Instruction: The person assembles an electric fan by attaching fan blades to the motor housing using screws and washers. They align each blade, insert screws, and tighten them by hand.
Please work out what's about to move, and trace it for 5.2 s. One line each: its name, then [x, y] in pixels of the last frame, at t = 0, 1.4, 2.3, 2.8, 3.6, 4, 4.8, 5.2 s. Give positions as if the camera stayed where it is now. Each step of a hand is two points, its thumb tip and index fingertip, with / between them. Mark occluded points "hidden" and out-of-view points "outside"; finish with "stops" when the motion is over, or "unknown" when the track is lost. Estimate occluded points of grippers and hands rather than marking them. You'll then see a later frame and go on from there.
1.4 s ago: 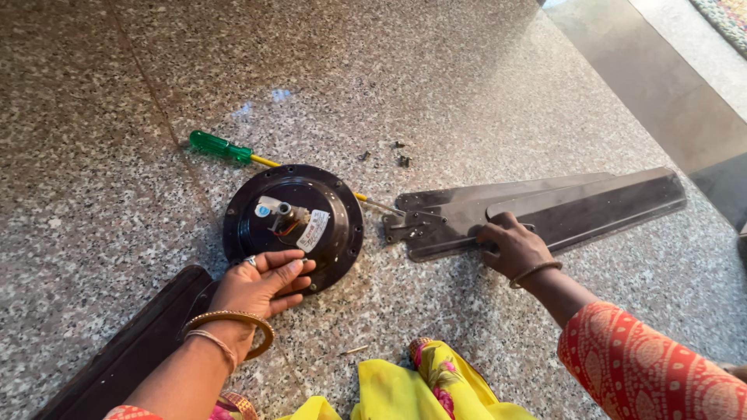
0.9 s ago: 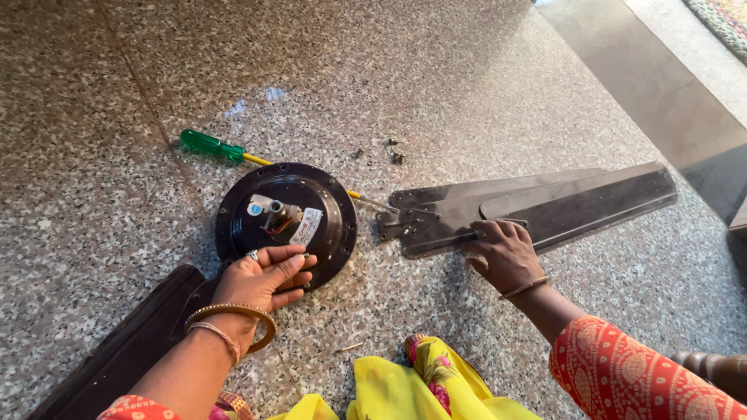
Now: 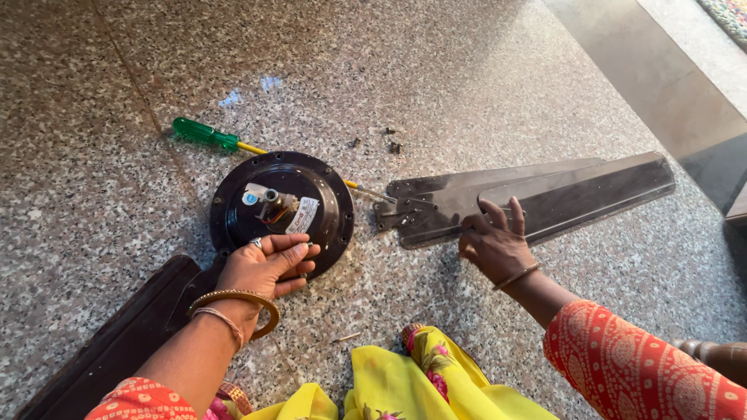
small metal screw: [310, 245] [320, 251] [326, 253] [324, 253] [326, 256] [330, 260] [300, 259] [283, 268]
left hand: [301, 246]/[305, 242] [313, 257]/[318, 246] [315, 258]/[323, 251] [313, 256]/[320, 248] [314, 257]/[319, 256] [315, 260]/[321, 263] [286, 260]/[295, 260] [269, 268]/[271, 262]
right hand: [458, 254]/[465, 254] [345, 249]/[342, 247] [338, 260]/[339, 251] [333, 262]/[331, 247] [332, 265]/[330, 249] [330, 271]/[336, 254] [306, 272]/[298, 251] [296, 281]/[286, 261]

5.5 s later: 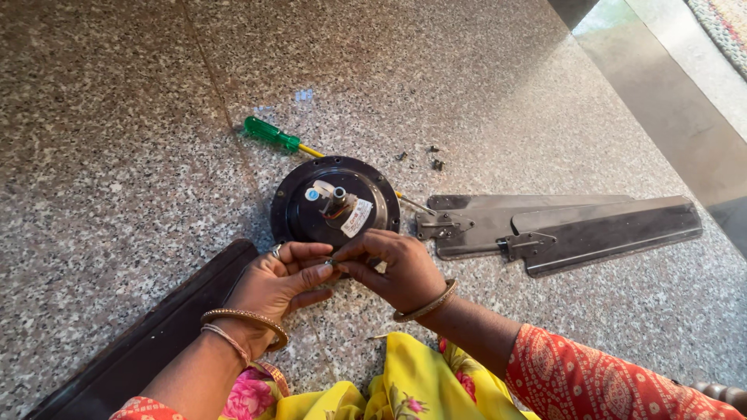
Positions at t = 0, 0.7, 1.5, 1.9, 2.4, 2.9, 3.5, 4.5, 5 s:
small metal screw: [330, 261] [274, 244] [281, 244] hidden hidden hidden [282, 245] stops
left hand: [321, 268]/[324, 257] [272, 253]/[267, 245] [278, 246]/[277, 238] [280, 247]/[282, 239] [280, 246]/[280, 242] [282, 246]/[280, 241] [284, 252]/[283, 232] [283, 249]/[278, 246] [290, 253]/[273, 242]
right hand: [343, 270]/[342, 259] [334, 292]/[320, 283] [341, 302]/[326, 292] [342, 302]/[327, 294] [342, 302]/[328, 293] [343, 303]/[328, 294] [344, 303]/[329, 295] stops

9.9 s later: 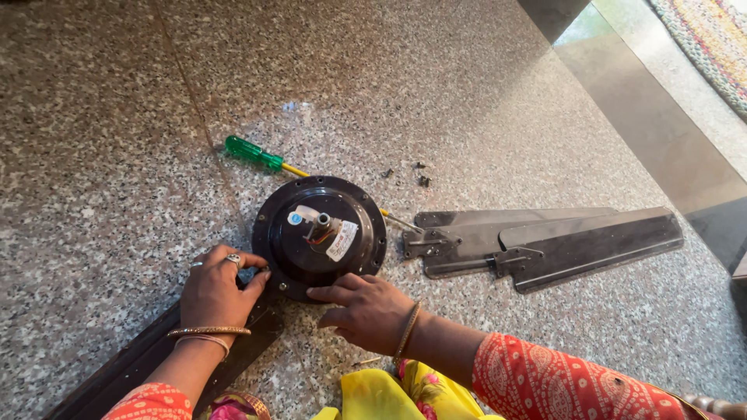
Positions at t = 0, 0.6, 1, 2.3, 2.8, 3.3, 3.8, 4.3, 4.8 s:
left hand: [267, 276]/[259, 268] [268, 275]/[255, 273] [273, 273]/[250, 260] [272, 276]/[255, 274] [271, 272]/[250, 264] [272, 274]/[251, 260] [268, 277]/[254, 254] [264, 278]/[258, 269] [267, 274]/[255, 269]

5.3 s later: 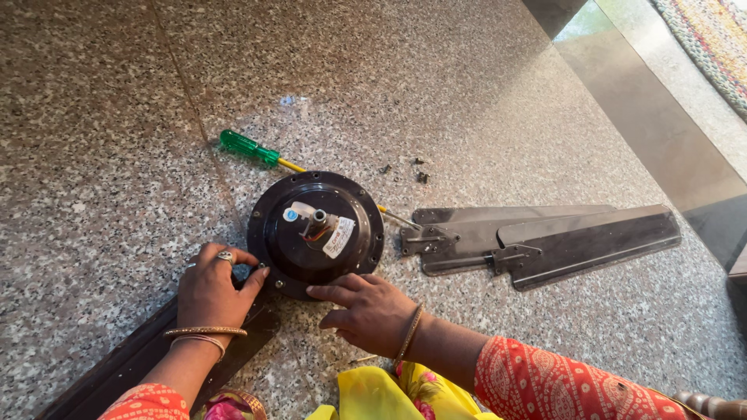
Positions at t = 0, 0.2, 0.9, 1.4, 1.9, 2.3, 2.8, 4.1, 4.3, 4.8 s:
dark brown fan blade: [126, 367] [126, 367] [126, 367] [126, 367] [126, 367] [126, 367] [134, 357] [141, 348] [139, 348] [113, 349]
left hand: [265, 271]/[250, 267] [262, 273]/[254, 266] [261, 273]/[249, 269] [259, 274]/[254, 265] [265, 271]/[249, 269] [261, 272]/[247, 260] [264, 239]/[252, 214] [253, 267]/[238, 224] [248, 268]/[241, 230] [233, 268]/[241, 229]
right hand: [341, 335]/[324, 330] [342, 335]/[325, 329] [342, 334]/[326, 330] [341, 334]/[324, 330] [342, 334]/[325, 330] [344, 335]/[327, 329] [349, 319]/[336, 311] [385, 258]/[391, 227] [385, 255]/[386, 229] [376, 271]/[377, 248]

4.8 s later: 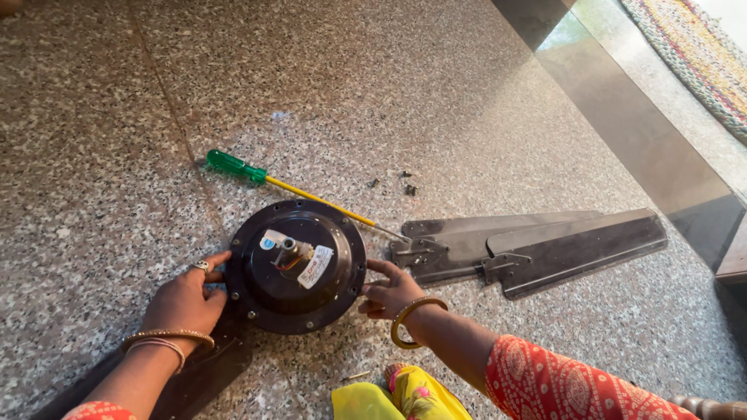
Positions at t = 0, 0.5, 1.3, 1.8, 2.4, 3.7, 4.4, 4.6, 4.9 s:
round black fan motor housing: [295, 266] [281, 273] [274, 275] [271, 277] [273, 276] [269, 281] stops
dark brown fan blade: [93, 383] [42, 374] [43, 378] [48, 374] [43, 350] [73, 348] stops
small metal screw: [235, 296] [215, 292] [206, 290] [203, 290] [203, 280] [196, 289] stops
left hand: [218, 292]/[226, 252] [194, 278]/[210, 243] [201, 298]/[190, 257] [206, 361]/[200, 297] [199, 347]/[203, 296] [249, 342]/[283, 300] [320, 346]/[347, 306] [327, 341]/[352, 306] [344, 340]/[371, 307]
right hand: [364, 287]/[365, 264] [350, 310]/[348, 283] [336, 308]/[339, 269] [345, 312]/[330, 273] [351, 320]/[334, 280] [361, 354]/[327, 316] [418, 313]/[412, 266] [460, 291]/[485, 255] [492, 287]/[500, 285]

